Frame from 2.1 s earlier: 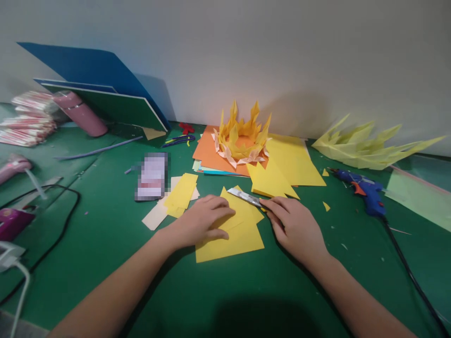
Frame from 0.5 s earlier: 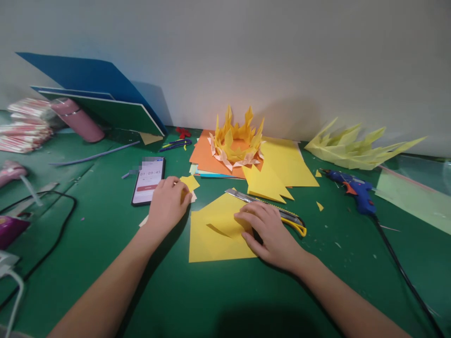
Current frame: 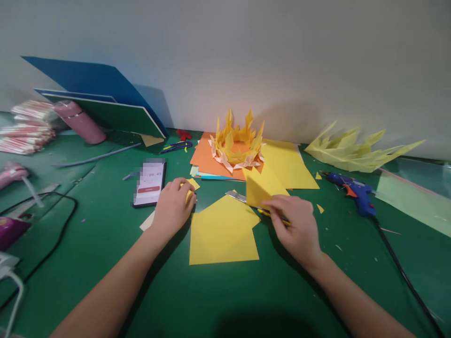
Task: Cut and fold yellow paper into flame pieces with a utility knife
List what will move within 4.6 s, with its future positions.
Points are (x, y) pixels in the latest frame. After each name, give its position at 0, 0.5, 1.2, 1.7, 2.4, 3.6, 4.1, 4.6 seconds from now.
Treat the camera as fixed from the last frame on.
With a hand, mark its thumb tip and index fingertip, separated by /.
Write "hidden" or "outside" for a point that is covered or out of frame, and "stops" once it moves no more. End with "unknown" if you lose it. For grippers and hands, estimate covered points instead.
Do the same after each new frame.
folded yellow paper triangle: (259, 190) (270, 190) stops
rectangular yellow paper sheet: (223, 238) (224, 237) (227, 232) (234, 212) (235, 228) (228, 213) (234, 197) (236, 197)
left hand: (195, 194)/(195, 195) (225, 244)/(221, 216) (218, 217)/(219, 213) (222, 208)/(211, 191) (218, 217)/(215, 198) (213, 208)/(218, 206) (227, 214)/(224, 208) (232, 215)/(215, 195)
right hand: (272, 207)/(262, 206) (249, 228)/(239, 217) (251, 224)/(249, 213) (257, 218)/(265, 212) (251, 228)/(247, 218) (247, 234)/(229, 236) (230, 216)/(235, 211) (228, 218)/(226, 208)

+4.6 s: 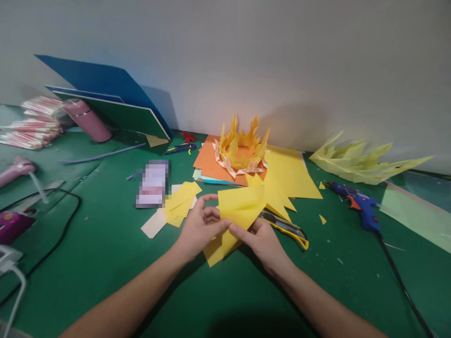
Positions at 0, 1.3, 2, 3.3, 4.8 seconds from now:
rectangular yellow paper sheet: (240, 207) (239, 212) (238, 212) (229, 206) (218, 201)
left hand: (234, 222)/(218, 199) (230, 226)/(219, 214) (229, 224)/(220, 213) (220, 214)/(207, 217) (212, 208)/(216, 210)
right hand: (230, 226)/(228, 214) (227, 229)/(226, 218) (227, 228)/(226, 218) (222, 230)/(226, 214) (219, 237)/(228, 233)

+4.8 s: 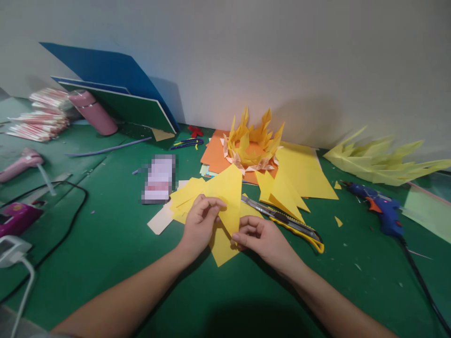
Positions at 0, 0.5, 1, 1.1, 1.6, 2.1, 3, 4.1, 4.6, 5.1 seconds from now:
rectangular yellow paper sheet: (228, 198) (227, 197) (228, 197) (228, 197) (226, 197) (227, 193) (227, 201) (224, 204) (223, 207) (229, 211)
left hand: (221, 205)/(225, 208) (218, 204)/(224, 205) (224, 208)/(223, 202) (231, 214)/(224, 201) (235, 218)/(224, 200) (235, 221)/(230, 210) (225, 230)/(232, 219) (221, 234)/(226, 221) (215, 224)/(218, 223) (227, 230)/(217, 226)
right hand: (229, 236)/(237, 232) (227, 233)/(239, 246) (228, 233)/(239, 245) (228, 233)/(239, 245) (227, 234)/(237, 248) (226, 234)/(238, 247) (227, 241)/(234, 249) (233, 233)/(225, 231) (233, 234)/(224, 229) (242, 232)/(228, 229)

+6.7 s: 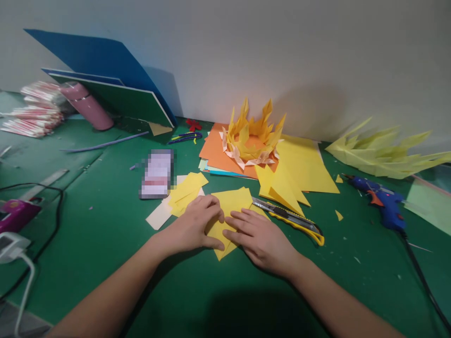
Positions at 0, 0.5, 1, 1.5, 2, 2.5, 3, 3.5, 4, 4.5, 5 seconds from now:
rectangular yellow paper sheet: (228, 210) (229, 212) (230, 216) (231, 215) (228, 214) (228, 215) (240, 224) (227, 229) (226, 232) (227, 223) (230, 219)
left hand: (222, 247)/(221, 224) (221, 250)/(221, 225) (220, 253)/(221, 225) (219, 255)/(220, 225) (225, 217)/(218, 197) (222, 219)/(222, 190) (216, 216)/(232, 213) (208, 207)/(225, 212) (220, 212)/(231, 216) (216, 204)/(229, 203) (225, 217)/(231, 208)
right hand: (238, 237)/(223, 234) (236, 250)/(223, 249) (258, 214)/(246, 217) (265, 210)/(253, 208) (254, 210)/(246, 202) (247, 213)/(241, 205) (259, 216)/(254, 206) (242, 237)/(232, 235) (246, 244)/(234, 242) (239, 221)/(239, 227) (238, 214)/(239, 217)

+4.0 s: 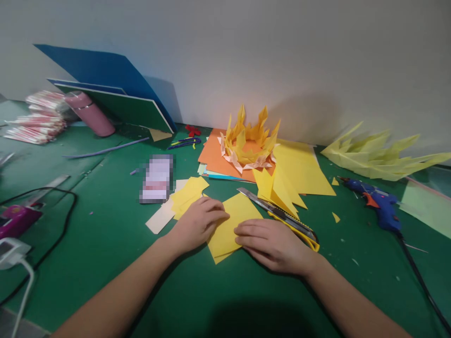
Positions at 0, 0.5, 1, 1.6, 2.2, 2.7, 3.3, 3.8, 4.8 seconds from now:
rectangular yellow paper sheet: (225, 236) (226, 227) (229, 222) (233, 221) (231, 221) (230, 221) (229, 222) (231, 225) (237, 226)
left hand: (219, 216)/(230, 219) (215, 208)/(227, 207) (224, 220)/(230, 212) (221, 219)/(229, 224) (223, 221)/(229, 224) (224, 222)/(228, 226) (221, 219)/(227, 227) (218, 218)/(229, 226) (231, 232)/(237, 235)
right hand: (245, 247)/(233, 245) (238, 225)/(238, 230) (236, 217)/(238, 221) (243, 216)/(240, 213) (243, 231)/(233, 231) (231, 242)/(222, 237) (225, 243)/(214, 238) (246, 240)/(237, 241) (280, 220)/(263, 206)

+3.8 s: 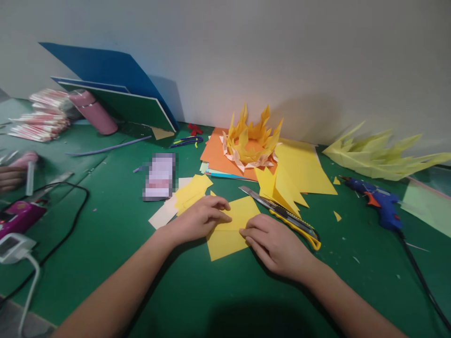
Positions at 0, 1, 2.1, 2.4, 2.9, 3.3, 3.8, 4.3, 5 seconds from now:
yellow and black utility knife: (281, 214) (277, 213) (286, 227) (286, 229) (285, 230) (287, 232) (283, 234) (272, 235) (263, 234)
left hand: (220, 215)/(232, 223) (234, 228)/(239, 232) (227, 216)/(231, 220) (226, 215)/(232, 220) (225, 215)/(233, 220) (225, 223)/(234, 223) (219, 214)/(234, 222) stops
right hand: (248, 237)/(240, 238) (282, 218)/(265, 203) (284, 231)/(262, 227) (286, 234)/(263, 228) (282, 236)/(260, 227) (277, 234)/(257, 226) (278, 239)/(257, 230) (265, 238)/(247, 231) (255, 239)/(239, 232)

